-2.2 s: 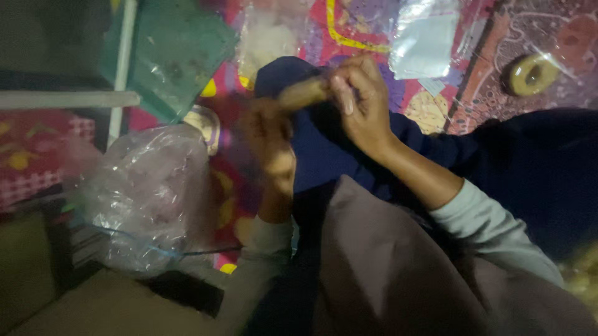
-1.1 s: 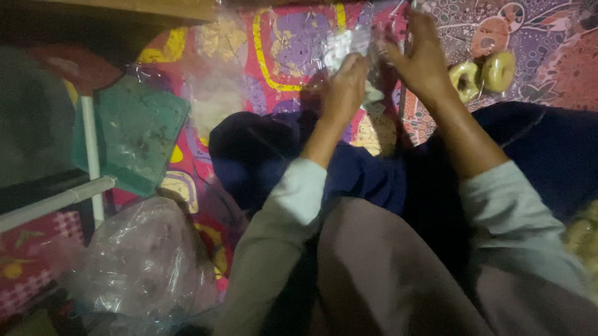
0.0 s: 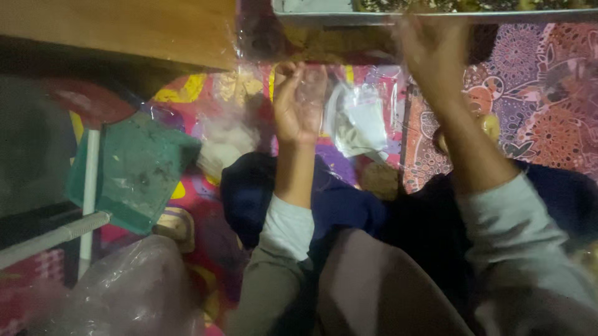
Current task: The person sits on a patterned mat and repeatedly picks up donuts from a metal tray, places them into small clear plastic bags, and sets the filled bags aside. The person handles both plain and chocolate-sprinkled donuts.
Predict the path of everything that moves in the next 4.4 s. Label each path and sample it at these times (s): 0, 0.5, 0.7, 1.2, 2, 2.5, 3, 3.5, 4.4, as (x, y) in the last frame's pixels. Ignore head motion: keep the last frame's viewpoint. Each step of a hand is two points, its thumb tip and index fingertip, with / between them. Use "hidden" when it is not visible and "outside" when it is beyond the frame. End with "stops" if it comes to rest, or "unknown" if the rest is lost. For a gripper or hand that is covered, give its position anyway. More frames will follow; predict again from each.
chocolate-sprinkled donut: hidden hidden (330, 108) (326, 93) (264, 221) (270, 218) (270, 201) (269, 196) (245, 188)
small clear plastic bag: (306, 95) (298, 94) (298, 95) (326, 88) (262, 222) (269, 218) (270, 196) (267, 190) (250, 185)
left hand: (294, 72)/(289, 66) (267, 78)/(278, 68) (261, 79)/(279, 65) (344, 128)/(310, 111) (242, 199)/(248, 194) (254, 206)/(255, 199) (238, 226)/(221, 213) (236, 198)/(240, 196) (227, 217)/(231, 216)

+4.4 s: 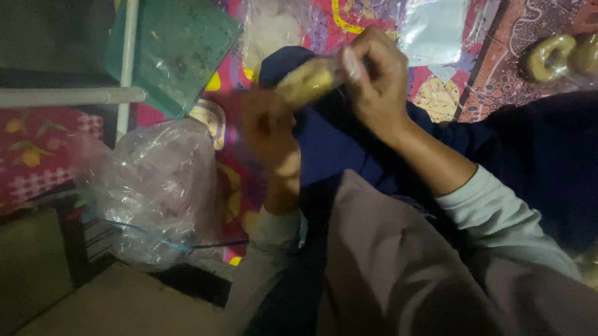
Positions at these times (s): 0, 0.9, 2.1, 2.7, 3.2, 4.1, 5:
donut in clear bag: (587, 56) hidden outside (574, 169) outside outside outside
donut in clear bag: (550, 59) hidden hidden hidden outside outside outside
chocolate-sprinkled donut: (306, 82) outside (551, 87) (576, 119) (596, 145) outside hidden
small clear plastic bag: (313, 79) (595, 76) (549, 89) (577, 122) outside outside hidden
left hand: (281, 111)/(285, 112) (525, 90)/(517, 84) (557, 69)/(560, 54) (565, 125)/(575, 124) (593, 136)/outside (573, 108)/(569, 111) (440, 14)/(435, 9)
right hand: (348, 63)/(354, 75) outside outside outside outside outside outside

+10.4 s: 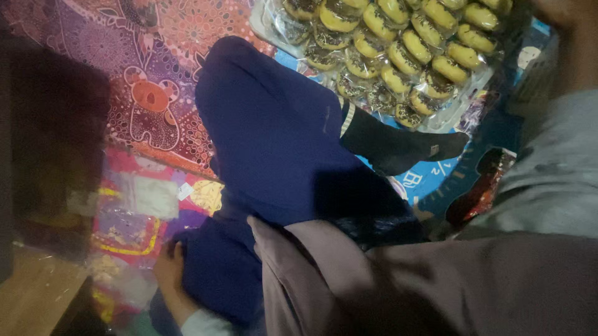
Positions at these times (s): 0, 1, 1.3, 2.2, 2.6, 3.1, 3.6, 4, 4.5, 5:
left hand: (180, 240)/(172, 236) (189, 235)/(183, 230) (188, 235)/(182, 228) (188, 224)/(185, 218) (185, 216)/(180, 209) (188, 214)/(185, 208) (187, 221)/(182, 214) (188, 219)/(184, 214) (187, 221)/(180, 214) (185, 222)/(178, 217)
right hand: (486, 11)/outside (493, 34)/outside (488, 44)/(522, 28) (443, 56)/(484, 32) (392, 72)/(385, 55) (413, 24)/(407, 14) outside outside outside outside

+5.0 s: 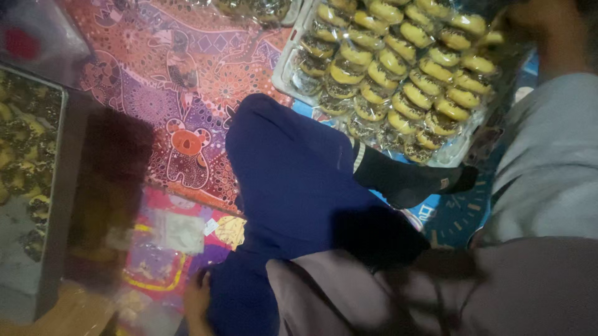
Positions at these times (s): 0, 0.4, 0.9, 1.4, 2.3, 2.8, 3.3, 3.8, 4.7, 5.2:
chocolate-sprinkled donut: (36, 244) (36, 244) (36, 244) (36, 244) (36, 244) (36, 244) (36, 244) (36, 244) (36, 244) (5, 291)
small clear plastic bag: hidden hidden hidden hidden hidden (179, 236) (168, 241) (117, 331) outside (112, 329)
left hand: (208, 269)/(202, 263) (210, 270)/(205, 264) (210, 272)/(206, 265) (210, 279)/(207, 271) (169, 256)/(156, 253) (177, 246)/(167, 242) (181, 238)/(179, 235) (125, 334)/outside outside (102, 334)/(91, 333)
right hand: (494, 13)/(506, 0) (508, 68)/(528, 43) (517, 76)/(535, 43) (506, 75)/(507, 71) unknown

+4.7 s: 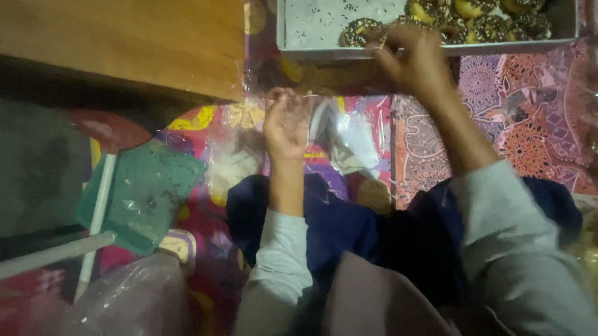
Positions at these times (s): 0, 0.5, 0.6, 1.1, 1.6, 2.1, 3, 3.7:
chocolate-sprinkled donut: (362, 35) (349, 19) (348, 67) (300, 108) (261, 235) (257, 244) (269, 243) (368, 169)
small clear plastic bag: (297, 117) (287, 116) (283, 112) (300, 116) (258, 235) (254, 243) (263, 237) (367, 169)
left hand: (283, 101)/(280, 94) (262, 101)/(275, 93) (259, 100)/(272, 91) (306, 135)/(286, 114) (238, 227)/(247, 219) (243, 235)/(247, 228) (238, 238)/(245, 238) (350, 169)/(347, 167)
right hand: (368, 61)/(368, 49) (358, 52)/(351, 8) (358, 87)/(350, 47) (303, 133)/(308, 97) (263, 229)/(267, 222) (257, 221)/(243, 204) (265, 214)/(265, 215) (368, 156)/(366, 151)

